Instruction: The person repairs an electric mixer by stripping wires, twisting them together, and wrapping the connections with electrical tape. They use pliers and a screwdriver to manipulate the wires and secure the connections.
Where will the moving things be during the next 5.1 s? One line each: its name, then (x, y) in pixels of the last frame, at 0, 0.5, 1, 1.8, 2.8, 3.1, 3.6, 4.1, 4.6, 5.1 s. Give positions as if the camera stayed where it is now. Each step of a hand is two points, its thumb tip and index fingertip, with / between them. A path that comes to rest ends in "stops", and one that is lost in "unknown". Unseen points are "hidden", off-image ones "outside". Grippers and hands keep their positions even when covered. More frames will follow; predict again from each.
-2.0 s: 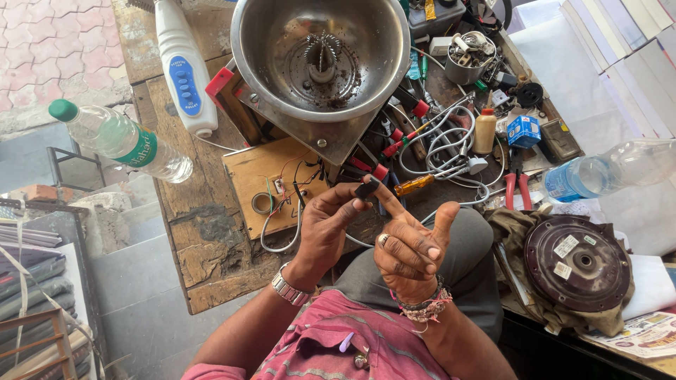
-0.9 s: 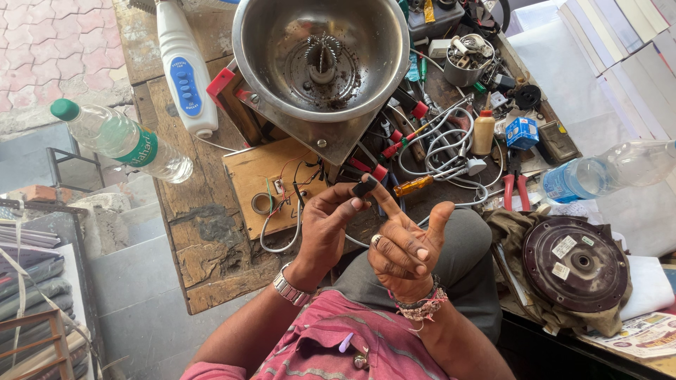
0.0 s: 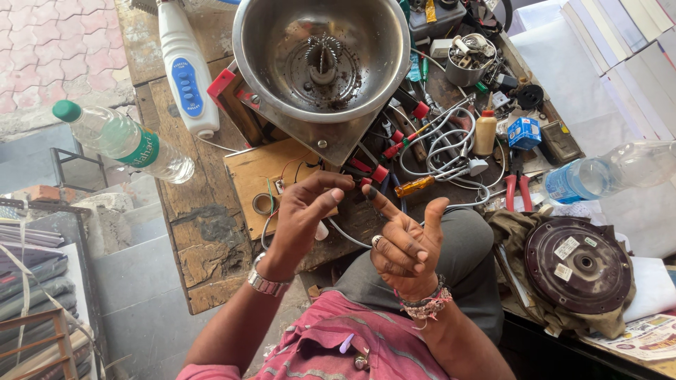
strip of black electrical tape: (371, 193) (355, 203) (349, 212) (376, 224) (357, 218) (355, 234) (359, 215) (356, 204) (378, 201) (359, 195)
left hand: (339, 193)/(348, 184) (342, 206)/(347, 199) (340, 212)/(341, 208) (337, 201)/(337, 195) (347, 221)/(347, 210) (343, 231)/(347, 213) (312, 188)/(309, 182) (342, 221)/(340, 211) (334, 237)/(336, 227) (311, 195)/(304, 177)
right hand: (448, 193)/(366, 189) (435, 194)/(354, 204) (423, 194)/(349, 215) (428, 184)/(377, 231) (416, 193)/(361, 223) (393, 207)/(359, 247) (390, 216)/(365, 225) (357, 236)/(362, 199) (377, 220)/(377, 190) (352, 229)/(355, 222)

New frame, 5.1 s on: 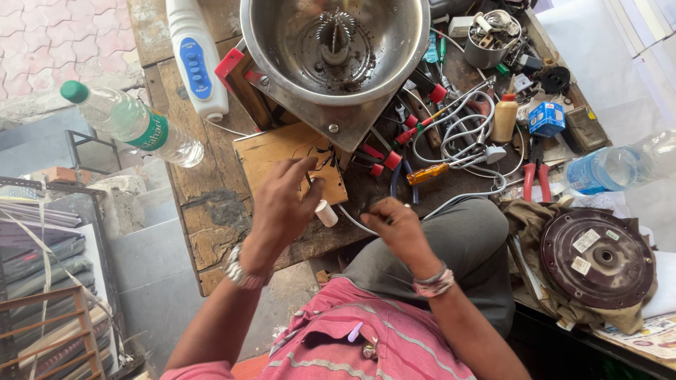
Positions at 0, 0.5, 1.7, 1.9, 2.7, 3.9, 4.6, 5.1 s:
strip of black electrical tape: (372, 183) (352, 176) (333, 161) (330, 161) (321, 161) stops
left hand: (322, 182)/(315, 163) (327, 177)/(318, 165) (320, 173)/(318, 155) (318, 168)/(320, 159) (317, 171)/(316, 163) stops
right hand: (363, 217)/(366, 210) (367, 207)/(352, 176) (349, 190)/(334, 163) (348, 192)/(333, 164) (326, 162)/(320, 166) (328, 159)/(325, 164) (337, 169)/(335, 174) (323, 167)/(318, 171)

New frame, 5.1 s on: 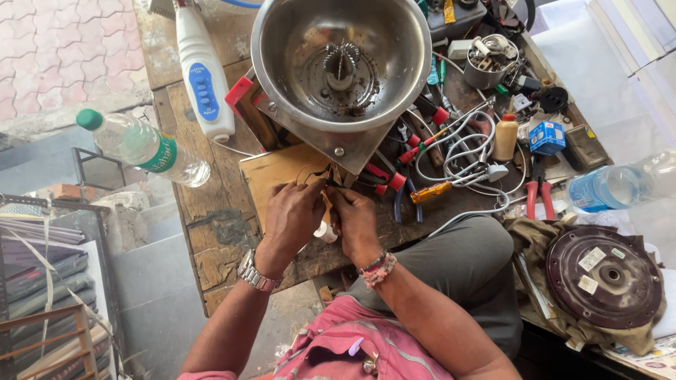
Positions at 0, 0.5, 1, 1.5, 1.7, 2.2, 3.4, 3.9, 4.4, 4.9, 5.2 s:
left hand: (320, 198)/(324, 178) (318, 197)/(319, 179) (319, 198)/(316, 187) (310, 198)/(311, 170) (311, 197)/(315, 167) (311, 199)/(314, 181) (309, 197)/(311, 182) (312, 194)/(305, 173) (312, 201)/(315, 181) stops
right hand: (330, 190)/(325, 195) (330, 180)/(326, 183) (334, 179)/(329, 182) (327, 171)/(325, 175) (336, 181)/(326, 179) (332, 180)/(332, 187) (327, 177)/(334, 188) (332, 176)/(334, 186) (329, 182)/(328, 190) (338, 180)/(327, 189) (330, 183)/(323, 190)

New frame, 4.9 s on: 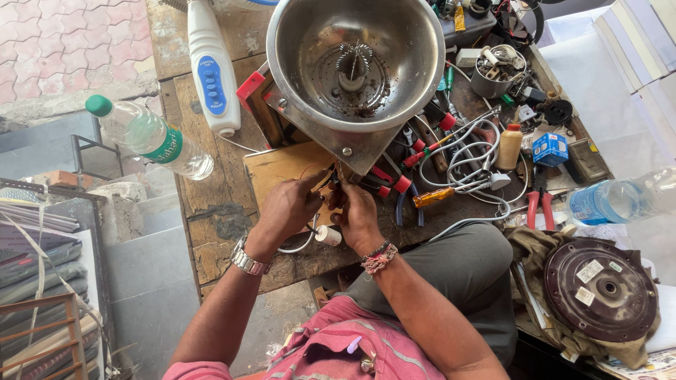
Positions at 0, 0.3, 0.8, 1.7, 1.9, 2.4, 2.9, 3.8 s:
left hand: (318, 196)/(325, 171) (316, 196)/(326, 176) (319, 198)/(331, 180) (322, 206)/(327, 184) (319, 205)/(323, 185) (321, 205)/(324, 189) (322, 207)/(326, 194) (326, 192)/(325, 181)
right hand: (345, 179)/(334, 188) (337, 182)/(330, 189) (337, 185)/(333, 183) (342, 181)/(337, 193) (333, 184)/(332, 189) (328, 191)/(326, 192) (335, 185)/(330, 190) (341, 192)/(339, 189)

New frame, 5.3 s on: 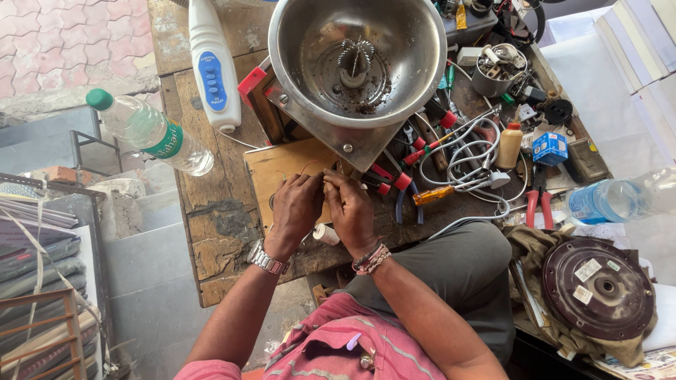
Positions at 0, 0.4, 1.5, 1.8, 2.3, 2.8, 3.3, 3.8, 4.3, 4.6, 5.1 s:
right hand: (328, 185)/(327, 176) (344, 190)/(341, 183) (334, 176)/(332, 184) (341, 182)/(338, 182) (340, 176)/(340, 179) (331, 189)/(326, 169) (340, 182)/(337, 186) (341, 184)/(334, 179) (337, 189)/(333, 171) (338, 194)/(334, 170) (345, 200)/(337, 168)

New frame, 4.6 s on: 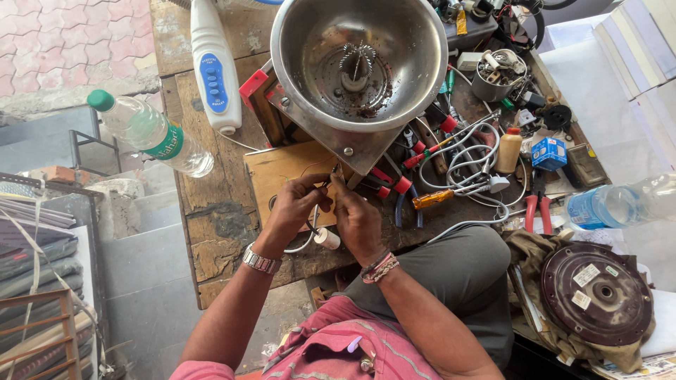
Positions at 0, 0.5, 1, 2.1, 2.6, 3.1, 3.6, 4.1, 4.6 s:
strip of black electrical tape: (327, 180) (328, 185) (326, 201) hidden hidden hidden hidden hidden hidden
white cylindrical capacitor: (327, 239) (327, 239) (327, 239) (351, 189) (382, 177) (412, 166) (425, 166) (397, 174) (378, 182)
bunch of thin electrical wires: (330, 175) (328, 180) (331, 193) (345, 181) (354, 183) (345, 189) (344, 197) (339, 185) (344, 175)
left hand: (325, 189)/(331, 178) (329, 193)/(336, 180) (309, 206)/(305, 200) (342, 187)/(338, 179) (359, 187)/(357, 171) (335, 190)/(325, 184) (301, 174)/(297, 178) (363, 219)/(365, 207) (337, 163)/(344, 158)
right hand: (338, 198)/(335, 174) (346, 203)/(338, 171) (379, 216)/(377, 208) (396, 215)/(400, 202) (372, 190)/(373, 166) (419, 179)/(419, 157) (418, 175)/(432, 155) (386, 183)/(401, 157) (368, 189)/(377, 166)

